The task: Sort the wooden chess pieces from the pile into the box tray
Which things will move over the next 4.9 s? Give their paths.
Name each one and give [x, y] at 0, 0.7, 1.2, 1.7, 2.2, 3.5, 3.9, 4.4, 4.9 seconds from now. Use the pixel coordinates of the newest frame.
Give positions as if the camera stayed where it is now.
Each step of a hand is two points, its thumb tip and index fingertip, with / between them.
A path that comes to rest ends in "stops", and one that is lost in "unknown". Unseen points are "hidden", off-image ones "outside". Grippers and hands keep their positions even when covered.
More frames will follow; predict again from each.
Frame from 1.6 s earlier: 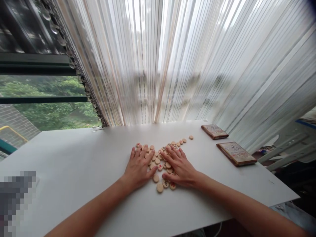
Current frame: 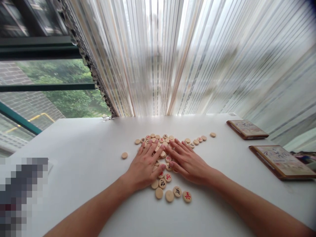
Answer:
left hand: [165, 166]/[165, 146] [154, 152]/[142, 140] [156, 158]/[146, 143] [144, 143]/[137, 134] [149, 148]/[146, 137] [165, 216]/[154, 156] [173, 195]/[160, 148] [167, 187]/[155, 147] [172, 192]/[159, 149]
right hand: [169, 162]/[164, 146] [171, 162]/[164, 146] [167, 183]/[158, 164] [185, 140]/[183, 132] [189, 137]/[188, 130] [186, 211]/[174, 156] [172, 193]/[167, 148] [172, 190]/[167, 148] [170, 190]/[168, 149]

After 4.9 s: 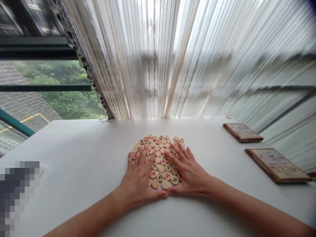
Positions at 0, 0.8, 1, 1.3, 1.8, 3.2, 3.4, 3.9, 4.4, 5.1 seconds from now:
pile of round wooden chess pieces: [159, 158] [158, 152] [158, 151] [158, 148] [158, 146] stops
left hand: [168, 196]/[156, 152] [164, 176]/[154, 146] [163, 175]/[154, 145] unknown
right hand: [167, 195]/[164, 152] [163, 177]/[163, 146] [163, 176]/[162, 144] [163, 173]/[162, 143] [162, 168]/[162, 141] unknown

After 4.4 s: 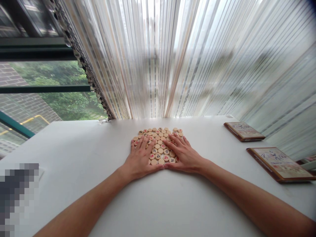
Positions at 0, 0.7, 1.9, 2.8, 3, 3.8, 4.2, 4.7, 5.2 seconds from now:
left hand: [165, 166]/[156, 141] [164, 166]/[155, 141] [136, 135]/[136, 131] [131, 134]/[133, 130] unknown

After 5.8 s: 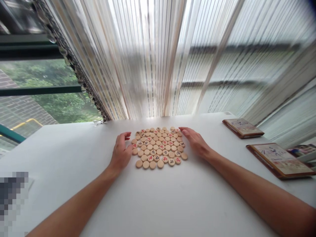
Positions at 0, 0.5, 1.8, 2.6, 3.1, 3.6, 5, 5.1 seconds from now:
printed Chinese chess box lid: [278, 160] [278, 160] [278, 160] [281, 159] [277, 170] [188, 213] [162, 223] [164, 217]
left hand: [131, 146]/[131, 135] [132, 143]/[132, 134] [138, 151]/[133, 160] [145, 193]/[140, 201] [149, 195]/[144, 204] [147, 193]/[143, 201] [139, 182]/[140, 185] [138, 181]/[141, 184]
right hand: [183, 129]/[177, 130] [180, 127]/[176, 124] [180, 132]/[181, 128] [251, 150]/[262, 140] [249, 164]/[272, 155] [175, 221]/[187, 179] outside/[151, 189] outside/[151, 189]

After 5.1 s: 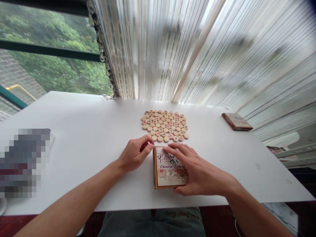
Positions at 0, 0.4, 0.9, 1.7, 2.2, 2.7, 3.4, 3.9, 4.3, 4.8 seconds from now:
printed Chinese chess box lid: [172, 167] [170, 169] [200, 158] [259, 152] hidden hidden [261, 151] stops
left hand: [152, 144]/[152, 148] [151, 142]/[152, 145] [151, 143]/[153, 145] [153, 143]/[152, 143] [154, 144]/[152, 143] [153, 143]/[153, 143] [145, 128]/[146, 134] [145, 112]/[145, 116] [147, 116]/[147, 120] [148, 116]/[148, 120]
right hand: [177, 190]/[161, 151] [177, 190]/[162, 151] [218, 184]/[195, 134] [268, 153]/[262, 152] unknown

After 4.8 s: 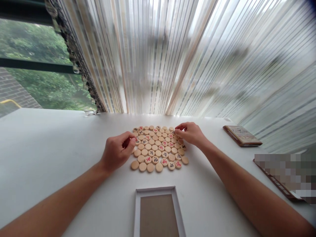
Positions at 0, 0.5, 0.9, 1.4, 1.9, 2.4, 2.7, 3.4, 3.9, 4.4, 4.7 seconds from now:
round wooden chess piece with black character: hidden hidden [176, 132] [158, 161] [160, 181] [161, 190] [161, 191] [160, 186] [160, 186] [161, 190] [161, 189]
left hand: [134, 139]/[135, 144] [134, 140]/[135, 144] [134, 140]/[136, 143] [143, 146]/[144, 150] [160, 182]/[162, 179] [160, 191]/[163, 186] [161, 195]/[164, 188] [160, 188]/[162, 182] [162, 189]/[163, 179] [163, 198]/[164, 181] [163, 200]/[164, 183]
right hand: [175, 131]/[176, 132] [172, 133]/[174, 134] [171, 131]/[177, 130] [156, 165]/[159, 157] [161, 186]/[161, 176] [161, 194]/[163, 186] [161, 195]/[164, 189] [164, 188]/[160, 178] [164, 190]/[160, 176] [161, 204]/[161, 184] [162, 210]/[162, 186]

